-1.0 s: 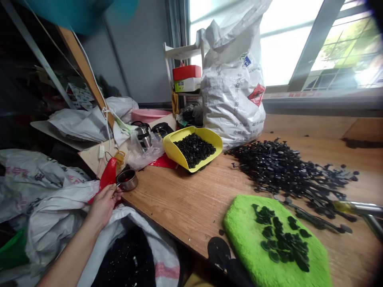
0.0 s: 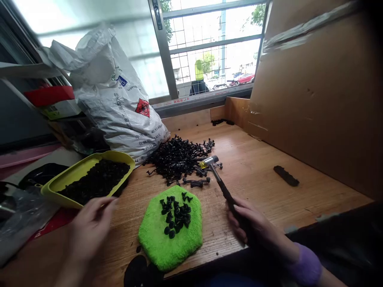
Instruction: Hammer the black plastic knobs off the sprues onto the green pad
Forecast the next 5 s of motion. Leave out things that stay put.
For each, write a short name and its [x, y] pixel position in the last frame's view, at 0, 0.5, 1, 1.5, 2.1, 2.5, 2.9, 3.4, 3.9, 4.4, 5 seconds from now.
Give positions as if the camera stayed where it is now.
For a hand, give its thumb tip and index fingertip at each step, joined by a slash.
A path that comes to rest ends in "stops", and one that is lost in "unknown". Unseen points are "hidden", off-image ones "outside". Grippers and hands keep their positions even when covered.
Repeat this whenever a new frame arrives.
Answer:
yellow-tipped hammer with black handle: [226, 194] [232, 188] [234, 199] [235, 203] [232, 199] [231, 198] [237, 195] [239, 192] [232, 198] [212, 198] [211, 201]
black plastic sprue with knobs: [196, 183] [196, 183] [196, 183] [196, 183] [196, 183] [196, 183] [196, 183] [201, 180] [127, 207] [141, 220] [149, 223]
small black plastic knob: hidden [165, 207] [157, 219] [155, 226] [156, 223] [156, 223] [156, 223] [156, 223] [156, 223] [156, 223] hidden
left hand: [130, 199]/[130, 197] [164, 211]/[165, 206] [150, 230]/[153, 225] [151, 235]/[158, 229] [159, 205]/[160, 210] [161, 202]/[159, 202] [159, 189]/[158, 191] [195, 181]/[199, 181] [125, 204]/[126, 199] [139, 219]/[137, 211] [149, 219]/[142, 215]
right hand: [233, 206]/[230, 212] [238, 203]/[233, 207] [237, 206]/[233, 211] [238, 208]/[232, 212] [238, 205]/[233, 210] [237, 205]/[233, 210] [238, 203]/[233, 207] [240, 202]/[236, 205] [239, 207]/[235, 210] [233, 207]/[228, 210] [233, 207]/[229, 214]

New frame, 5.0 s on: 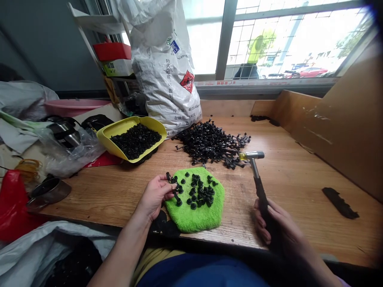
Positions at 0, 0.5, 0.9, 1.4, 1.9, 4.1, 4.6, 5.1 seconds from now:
yellow-tipped hammer with black handle: [261, 191] [209, 195] [222, 179] [218, 186] [224, 187] [288, 194] [299, 195] [304, 192]
right hand: [268, 207]/[260, 211] [230, 206]/[228, 211] [232, 202]/[230, 206] [235, 200]/[230, 202] [240, 201]/[235, 206] [293, 202]/[284, 205] [303, 204]/[294, 206] [307, 204]/[298, 205]

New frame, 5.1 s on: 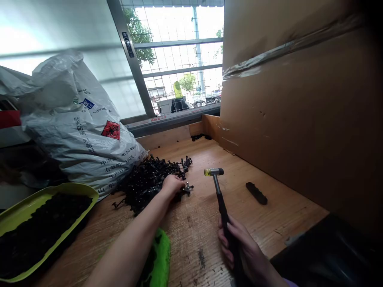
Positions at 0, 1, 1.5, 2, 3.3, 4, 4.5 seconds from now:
yellow-tipped hammer with black handle: [223, 209] [215, 214] [211, 212] [176, 220] [150, 232] [174, 252] [170, 253]
black plastic sprue with knobs: hidden [102, 252] [112, 245] [110, 246] [102, 254] outside outside
right hand: [227, 222]/[222, 227] [222, 229]/[218, 231] [220, 230]/[214, 232] [184, 241]/[187, 243] [161, 246]/[165, 255] [190, 266]/[190, 269] [182, 275]/[183, 280]

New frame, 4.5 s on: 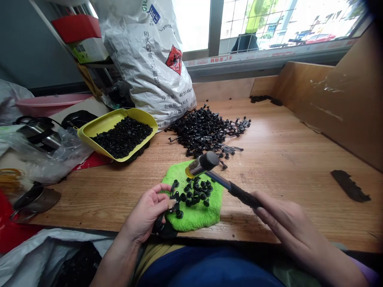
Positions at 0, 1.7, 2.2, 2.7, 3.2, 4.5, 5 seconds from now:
yellow-tipped hammer with black handle: [236, 191] [289, 184] [301, 179] [298, 182] [291, 182] [224, 192] [232, 182]
black plastic sprue with knobs: hidden hidden [238, 146] [166, 153] [170, 188] [177, 185] [177, 184]
right hand: [253, 212]/[248, 215] [298, 197]/[286, 202] [308, 197]/[299, 198] [303, 199]/[294, 199] [298, 199]/[291, 201] [249, 211]/[249, 215] [251, 205]/[248, 209]

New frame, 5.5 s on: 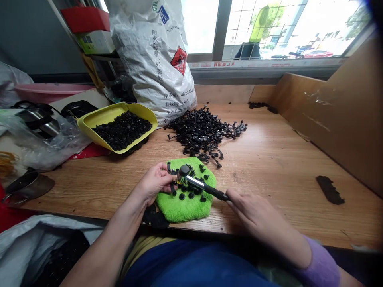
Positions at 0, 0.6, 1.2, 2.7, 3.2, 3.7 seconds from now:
yellow-tipped hammer with black handle: [211, 191] [242, 187] [232, 201] [280, 185] [288, 188] [283, 186]
black plastic sprue with knobs: [173, 179] [164, 199] [173, 205] hidden hidden hidden
left hand: [180, 177]/[171, 173] [169, 197]/[165, 187] [178, 201]/[172, 190] unknown
right hand: [233, 204]/[237, 211] [261, 208]/[256, 215] [253, 218]/[253, 229] [287, 201]/[278, 206] [292, 201]/[282, 202] [288, 201]/[278, 202]

